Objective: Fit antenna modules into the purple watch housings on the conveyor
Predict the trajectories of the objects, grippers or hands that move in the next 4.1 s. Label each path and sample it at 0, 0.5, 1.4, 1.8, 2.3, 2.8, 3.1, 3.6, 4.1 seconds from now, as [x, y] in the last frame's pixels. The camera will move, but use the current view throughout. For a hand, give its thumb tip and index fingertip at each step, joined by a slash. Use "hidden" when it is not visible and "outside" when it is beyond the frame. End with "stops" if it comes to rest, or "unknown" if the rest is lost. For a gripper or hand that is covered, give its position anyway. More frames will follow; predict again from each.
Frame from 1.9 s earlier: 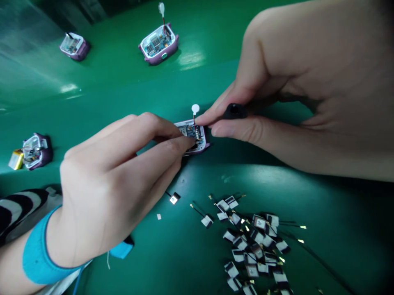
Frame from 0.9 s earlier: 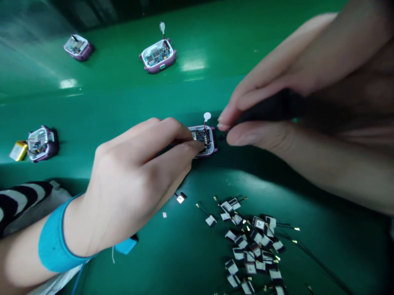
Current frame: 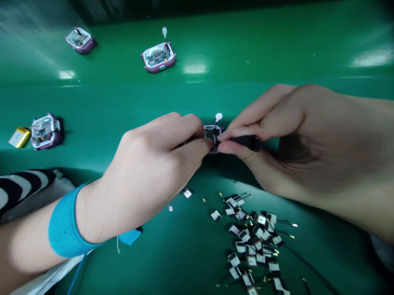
black pressing tool: [241, 143] [236, 149] [240, 135] [267, 111] [256, 149] [248, 176] [253, 189] [265, 180] hidden
left hand: [204, 146]/[185, 164] [207, 148]/[190, 165] [204, 152]/[200, 157] [215, 162]/[213, 155] [213, 181]/[280, 107] [227, 186]/[273, 115] [221, 187]/[270, 119] [230, 181]/[255, 114] unknown
right hand: [221, 139]/[236, 154] [232, 141]/[256, 162] [231, 136]/[269, 155] unknown

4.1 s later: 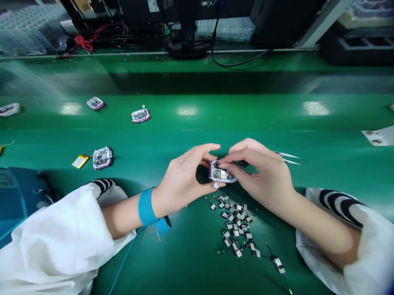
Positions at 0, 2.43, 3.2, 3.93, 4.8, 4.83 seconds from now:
purple watch housing: [222, 172] hidden [164, 115] stops
purple watch housing: [141, 116] [141, 116] [141, 116] [202, 165] [199, 168] [199, 168]
purple watch housing: [95, 103] [85, 89] [231, 167] hidden hidden hidden
right hand: [222, 162]/[221, 163] [87, 98]/[95, 92] [236, 177]/[231, 164] [212, 177]/[205, 162] [225, 164]/[223, 155] [223, 167]/[221, 158]

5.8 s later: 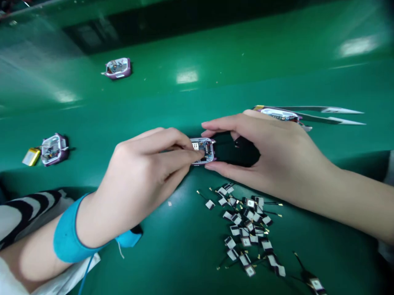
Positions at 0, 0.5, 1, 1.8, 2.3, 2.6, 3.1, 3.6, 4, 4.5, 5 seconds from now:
purple watch housing: [203, 152] [204, 150] [204, 150] [202, 150] [197, 155] [198, 155] [198, 154] [216, 190] [223, 189] [240, 186] hidden
black pressing tool: hidden hidden hidden [254, 131] [222, 158] [222, 159] [221, 157] [322, 145] hidden hidden hidden
left hand: [199, 159]/[201, 162] [202, 159]/[201, 166] [201, 157]/[201, 160] [198, 162]/[201, 162] [190, 156]/[193, 166] [190, 157]/[190, 167] [193, 157]/[192, 167] [194, 186]/[223, 128] [216, 200]/[264, 142] [231, 188]/[265, 125] unknown
right hand: [209, 163]/[203, 130] [210, 161]/[205, 133] [211, 159]/[207, 134] [240, 141]/[226, 126] [219, 155]/[214, 159] [223, 153]/[214, 162] [220, 154]/[235, 175] [282, 155]/[276, 154] [227, 185]/[228, 175] [267, 178]/[245, 173] unknown

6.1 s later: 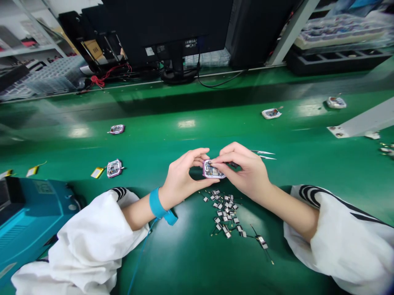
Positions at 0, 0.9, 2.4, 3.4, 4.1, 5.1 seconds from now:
purple watch housing: [214, 169] [213, 169] [178, 128] stops
purple watch housing: hidden hidden [221, 165] [214, 164] stops
small square antenna module: [206, 199] [206, 199] [206, 199] [194, 187] hidden hidden
left hand: [219, 183]/[210, 151] [218, 181]/[209, 159] [208, 206]/[208, 204] [193, 190]/[200, 185] [212, 166]/[215, 167] [212, 167]/[215, 168]
right hand: [216, 162]/[213, 163] [215, 165]/[218, 169] [225, 172]/[223, 156] [216, 172]/[212, 153] [214, 172]/[213, 159] [214, 173]/[212, 158]

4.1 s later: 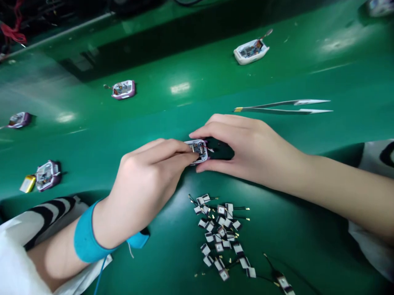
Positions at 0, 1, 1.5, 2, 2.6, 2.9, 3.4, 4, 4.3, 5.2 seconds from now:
black pressing tool: hidden hidden hidden hidden [242, 124] [217, 144] [213, 156] [215, 156] [215, 159] [265, 110]
left hand: [191, 160]/[198, 159] [191, 161]/[198, 160] [191, 160]/[199, 160] [192, 158]/[199, 158] [195, 161]/[201, 158] [192, 159]/[195, 165] [189, 159]/[189, 168] [188, 160]/[191, 167] [190, 160]/[193, 165] [193, 165]/[196, 152]
right hand: [197, 168]/[194, 144] [198, 167]/[194, 142] [198, 166]/[195, 140] [197, 164]/[195, 140] [226, 135]/[213, 121] [213, 150]/[211, 144] [206, 154]/[216, 160] [209, 156]/[222, 169] [209, 158]/[229, 174] [244, 122]/[253, 120]

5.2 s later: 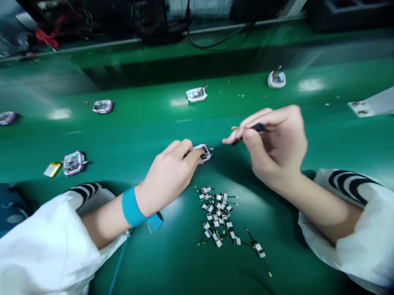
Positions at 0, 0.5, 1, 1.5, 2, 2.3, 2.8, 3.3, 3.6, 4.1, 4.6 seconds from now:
purple watch housing: [202, 153] [197, 166] [204, 172] [204, 174] [201, 173] [198, 172] [197, 170] [196, 172] [193, 168] [121, 100] [122, 101]
white watch housing: [196, 95] [196, 95] [196, 95] [196, 95] [196, 95] [196, 95] [196, 95] [196, 95] [196, 95] [160, 98] [193, 141]
left hand: [202, 163]/[203, 155] [198, 175]/[214, 138] [206, 180]/[209, 138] [209, 182]/[208, 143] [210, 182]/[204, 145] [207, 180]/[201, 151] [205, 180]/[198, 151] [205, 180]/[200, 153] [200, 171]/[193, 144] [153, 125]/[153, 111] [197, 203]/[203, 200]
right hand: [240, 137]/[245, 136] [202, 168]/[205, 163] [214, 163]/[209, 166] [215, 163]/[204, 163] [206, 158]/[203, 160] [204, 164]/[208, 165] [202, 161]/[204, 160] [198, 163]/[201, 164] [202, 156]/[198, 157] [160, 99]/[158, 86] [202, 148]/[193, 123]

